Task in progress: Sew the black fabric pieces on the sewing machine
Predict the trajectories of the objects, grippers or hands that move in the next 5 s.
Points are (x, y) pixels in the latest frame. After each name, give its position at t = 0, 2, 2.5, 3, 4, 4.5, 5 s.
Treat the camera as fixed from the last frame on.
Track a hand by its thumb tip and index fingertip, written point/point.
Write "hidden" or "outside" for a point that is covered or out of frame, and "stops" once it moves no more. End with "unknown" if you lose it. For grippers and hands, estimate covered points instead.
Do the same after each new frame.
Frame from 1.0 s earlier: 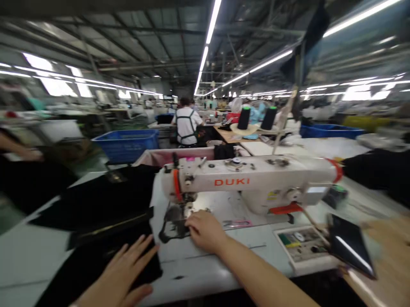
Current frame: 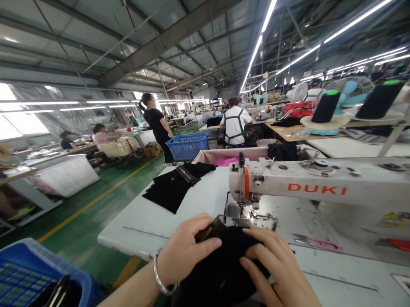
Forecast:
black fabric pouch piece with zipper: (221, 260) (237, 272) (235, 273) (229, 277) (190, 272) (213, 227) (215, 227)
left hand: (222, 241)/(222, 237) (227, 265)/(229, 252) (225, 256)/(227, 252) (228, 256)/(231, 252) (219, 235)/(219, 236) (238, 206)/(239, 205) (238, 220)/(244, 214)
right hand: (249, 262)/(248, 258) (261, 276)/(254, 278) unknown

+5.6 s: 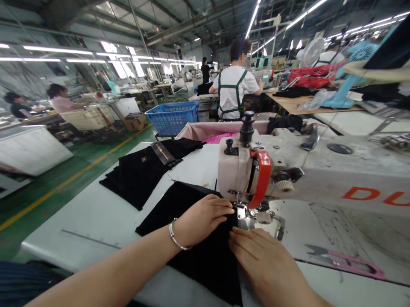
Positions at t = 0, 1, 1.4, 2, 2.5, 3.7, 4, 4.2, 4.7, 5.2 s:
black fabric pouch piece with zipper: (194, 237) (192, 227) (195, 231) (197, 234) (195, 230) (198, 217) (196, 215) stops
left hand: (228, 218)/(238, 214) (201, 283)/(235, 256) (207, 251)/(223, 236) (207, 248)/(219, 233) (206, 270)/(232, 249) (228, 288)/(239, 246) (222, 246)/(231, 239) (160, 204)/(178, 195) (236, 273)/(245, 271) (232, 266)/(240, 269)
right hand: (241, 253)/(226, 244) (275, 237)/(257, 227) (254, 281)/(254, 281) outside/(248, 305) outside/(239, 293) (252, 277)/(240, 273) (248, 272)/(236, 268) (248, 271)/(237, 269) (256, 298)/(240, 287) (258, 294)/(244, 286)

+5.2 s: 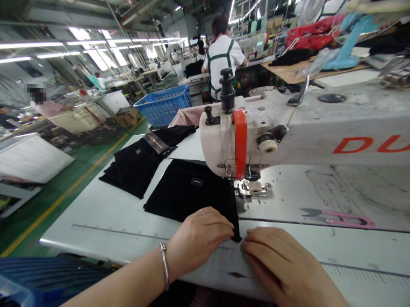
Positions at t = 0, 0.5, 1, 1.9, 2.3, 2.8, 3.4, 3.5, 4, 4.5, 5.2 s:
black fabric pouch piece with zipper: (195, 194) (195, 192) (194, 176) (191, 160) (185, 159) (189, 237) (201, 240) (202, 240) (201, 241) (200, 250) (199, 248)
left hand: (230, 235)/(238, 237) (229, 239)/(237, 237) (226, 206)/(233, 207) (221, 184)/(228, 184) (186, 177)/(200, 173) (220, 238)/(233, 233) (222, 214)/(234, 200) (223, 212)/(234, 199) (188, 223)/(188, 194) (184, 273)/(187, 233) outside
right hand: (255, 255)/(242, 250) (253, 250)/(237, 239) (245, 225)/(234, 215) (250, 203)/(243, 201) (257, 197)/(257, 197) (247, 213)/(233, 207) (243, 221)/(230, 218) (244, 221)/(231, 217) (245, 226)/(240, 229) (231, 292)/(225, 285) outside/(228, 301)

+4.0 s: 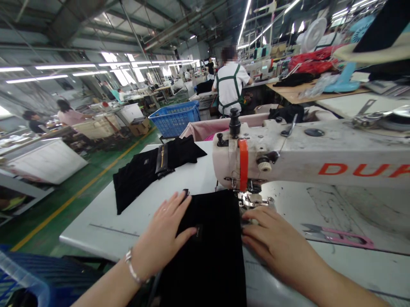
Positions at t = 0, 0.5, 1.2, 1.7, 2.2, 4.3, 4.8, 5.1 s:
black fabric pouch piece with zipper: (206, 247) (206, 254) (205, 253) (202, 251) (202, 251) (207, 201) (209, 186) (210, 175)
left hand: (195, 230)/(195, 202) (190, 277)/(194, 238) outside outside outside (235, 249)/(234, 252) (233, 218)/(238, 219) (233, 203)/(236, 205)
right hand: (248, 236)/(243, 239) (234, 295)/(228, 292) outside outside outside unknown

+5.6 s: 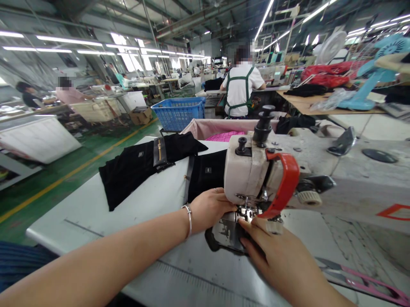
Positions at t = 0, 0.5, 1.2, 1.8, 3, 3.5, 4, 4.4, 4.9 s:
black fabric pouch piece with zipper: (211, 177) (206, 182) (196, 274) (193, 254) (197, 240) (201, 205) (203, 191) (202, 198) (202, 193)
left hand: (234, 208)/(240, 211) (217, 217)/(221, 203) (226, 260)/(244, 236) outside/(247, 279) (239, 302)/(252, 279) (234, 253)/(245, 237) (229, 229)/(237, 223) (237, 234)/(242, 233) (237, 225)/(240, 226)
right hand: (250, 239)/(240, 223) (267, 233)/(263, 229) (258, 249)/(244, 247) outside (262, 262)/(241, 259) (261, 247)/(241, 233) (268, 230)/(258, 226) (254, 239)/(248, 234) (254, 234)/(246, 231)

